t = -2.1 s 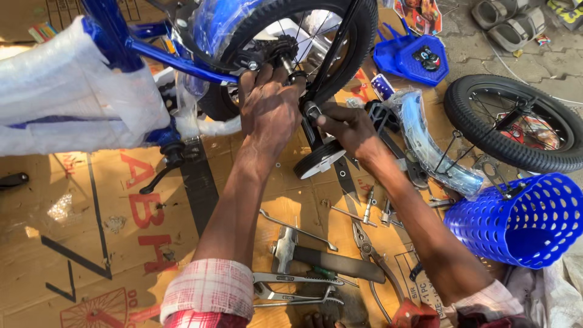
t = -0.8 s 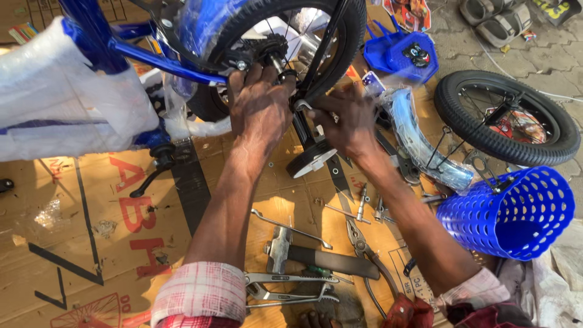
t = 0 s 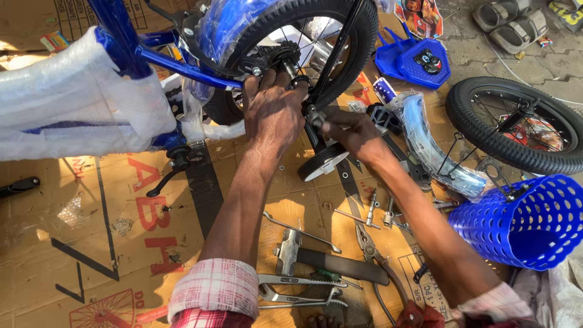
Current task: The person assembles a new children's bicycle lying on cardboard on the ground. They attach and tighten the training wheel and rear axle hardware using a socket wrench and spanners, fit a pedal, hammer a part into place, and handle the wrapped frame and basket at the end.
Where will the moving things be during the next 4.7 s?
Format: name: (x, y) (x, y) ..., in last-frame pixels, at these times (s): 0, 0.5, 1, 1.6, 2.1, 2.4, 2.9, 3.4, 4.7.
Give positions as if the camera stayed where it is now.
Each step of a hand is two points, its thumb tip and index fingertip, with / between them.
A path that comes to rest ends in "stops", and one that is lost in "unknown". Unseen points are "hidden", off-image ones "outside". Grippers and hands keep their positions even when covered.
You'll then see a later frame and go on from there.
silver combination spanner: (343, 137) (342, 133) (350, 132) (338, 130) (367, 82) (335, 133) (369, 110) (336, 133) (328, 131)
blue children's bicycle: (141, 51) (142, 54) (140, 52) (134, 48) (132, 49) (133, 49) (134, 49) (133, 50) (143, 68)
left hand: (293, 105)/(301, 95) (296, 105)/(303, 93) (294, 99)/(302, 94) (292, 104)/(300, 89) (291, 99)/(297, 99) (291, 109)/(296, 95) (290, 99)/(300, 87) (296, 108)/(298, 99) (282, 99)/(291, 85)
right hand: (318, 127)/(317, 131) (317, 120)/(316, 126) (324, 130)/(323, 124) (318, 123)/(316, 127) (332, 124)/(323, 114) (314, 125)/(309, 121) (320, 125)/(317, 115) (313, 119)/(310, 117) (306, 122)/(303, 123)

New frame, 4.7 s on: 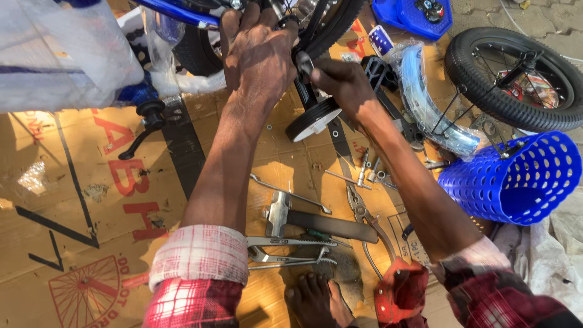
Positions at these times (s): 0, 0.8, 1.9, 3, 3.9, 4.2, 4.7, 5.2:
silver combination spanner: (332, 84) (374, 17) (341, 85) (364, 6) (333, 77) (378, 0) (362, 51) (336, 80)
blue children's bicycle: (114, 5) outside outside outside outside outside outside outside
left hand: (280, 46)/(289, 28) (285, 40)/(285, 46) (288, 42)/(294, 34) (305, 57)/(293, 18) (305, 49)/(292, 17) (306, 61)/(289, 27) (306, 66)/(290, 28) (306, 46)/(290, 18)
right hand: (307, 74)/(303, 76) (330, 71)/(325, 61) (318, 71)/(312, 75) (324, 64)/(324, 57) (305, 62)/(304, 76) (329, 66)/(326, 61) (320, 70)/(316, 61) (308, 65)/(303, 74)

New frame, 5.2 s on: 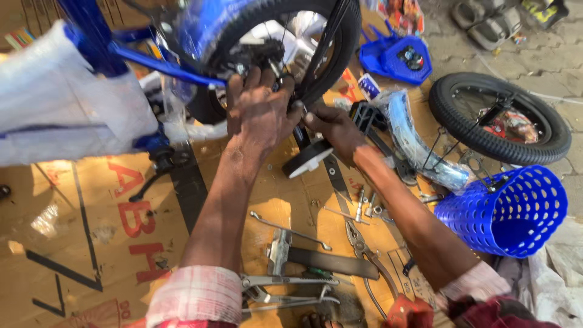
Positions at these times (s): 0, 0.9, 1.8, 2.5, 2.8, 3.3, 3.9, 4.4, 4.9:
silver combination spanner: (330, 129) (368, 70) (350, 61) (338, 130) (354, 160) (329, 228) stops
Y-shaped socket wrench: (379, 187) (379, 187) (379, 187) (379, 187) (379, 187) (382, 174) (376, 153) (347, 167) (278, 108)
blue children's bicycle: (113, 47) (124, 49) (131, 51) (127, 55) (130, 52) (115, 54) (139, 53) (145, 57) (149, 57)
left hand: (302, 103)/(287, 81) (302, 119)/(293, 83) (306, 110)/(288, 99) (304, 115)/(290, 94) (308, 125)/(281, 93) (248, 118)/(240, 102) (232, 89)/(237, 81) (231, 68)/(246, 52) (229, 74)/(250, 64)
right hand: (304, 117)/(300, 124) (325, 117)/(318, 113) (311, 111)/(313, 105) (313, 118)/(321, 121) (330, 159)/(344, 162) (378, 188)/(383, 183) (376, 146)/(366, 154) (353, 165)/(340, 157) (281, 105)/(283, 99)

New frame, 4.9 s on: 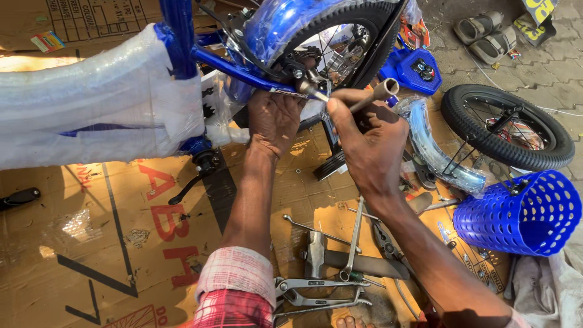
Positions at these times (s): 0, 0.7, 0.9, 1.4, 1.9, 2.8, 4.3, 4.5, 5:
Y-shaped socket wrench: (344, 108) (330, 96) (313, 109) (325, 91) (320, 102) (332, 220) stops
left hand: (273, 75)/(293, 67) (278, 72)/(284, 82) (281, 77)/(288, 78) (273, 80)/(279, 79) (271, 80)/(283, 80) (250, 92)/(228, 78) (256, 78)/(237, 55) (262, 85)/(249, 64) (258, 79)/(233, 55)
right hand: (335, 107)/(334, 101) (307, 88)/(299, 96) (302, 89)/(311, 86) (308, 90)/(319, 98) (306, 92)/(314, 99) (335, 112)/(326, 73) (281, 56)/(273, 22) (275, 59)/(272, 25) (274, 62)/(244, 11)

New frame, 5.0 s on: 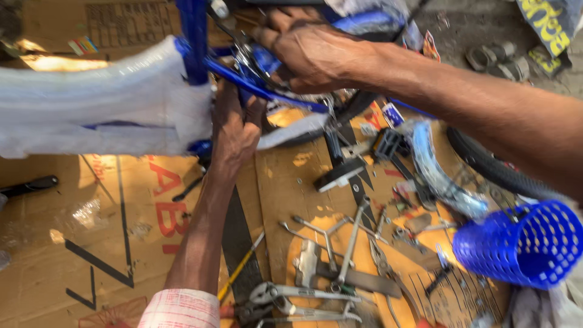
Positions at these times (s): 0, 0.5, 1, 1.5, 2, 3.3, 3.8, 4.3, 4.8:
Y-shaped socket wrench: (326, 233) (326, 233) (326, 233) (326, 233) (326, 233) (334, 128) (329, 127) (327, 132) (318, 122)
blue children's bicycle: (208, 64) (206, 62) (201, 67) (217, 72) (214, 101) (206, 65) stops
left hand: (262, 93)/(241, 70) (313, 98)/(299, 110) (306, 86)/(304, 115) (282, 101)/(296, 92) (259, 105)/(280, 98) (279, 86)/(288, 83) (275, 89)/(288, 84) (273, 89)/(287, 78) (269, 87)/(283, 76)
right hand: (277, 78)/(252, 32) (367, 162)/(364, 155) (356, 196)/(349, 192) (366, 220)/(365, 214) (344, 247)/(343, 239) (325, 124)/(328, 111) (323, 126)/(322, 110) (320, 135)/(320, 116) (320, 133)/(311, 105)

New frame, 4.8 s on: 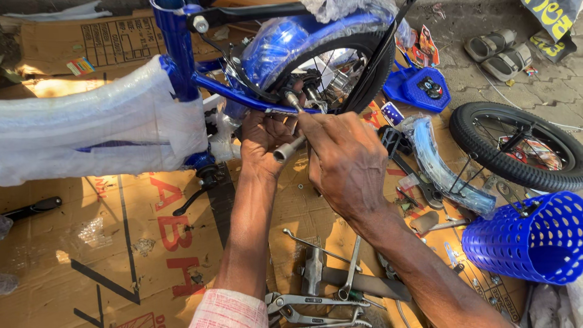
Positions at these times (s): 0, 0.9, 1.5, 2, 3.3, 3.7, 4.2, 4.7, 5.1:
Y-shaped socket wrench: (312, 130) (328, 123) (306, 125) (303, 130) (320, 133) (316, 136) (329, 132) (321, 128) (307, 132)
left hand: (262, 97)/(276, 84) (263, 97)/(279, 90) (265, 95)/(280, 83) (273, 93)/(285, 81) (269, 97)/(283, 85) (267, 97)/(294, 91) (263, 99)/(279, 95) (266, 91)/(282, 82) (267, 90)/(276, 86)
right hand: (314, 141)/(302, 114) (320, 126)/(318, 112) (308, 130)/(297, 97) (295, 115)/(303, 112) (301, 109)/(300, 123) (304, 103)/(299, 104) (328, 105)/(313, 119) (303, 113)/(304, 117) (289, 112)/(300, 106)

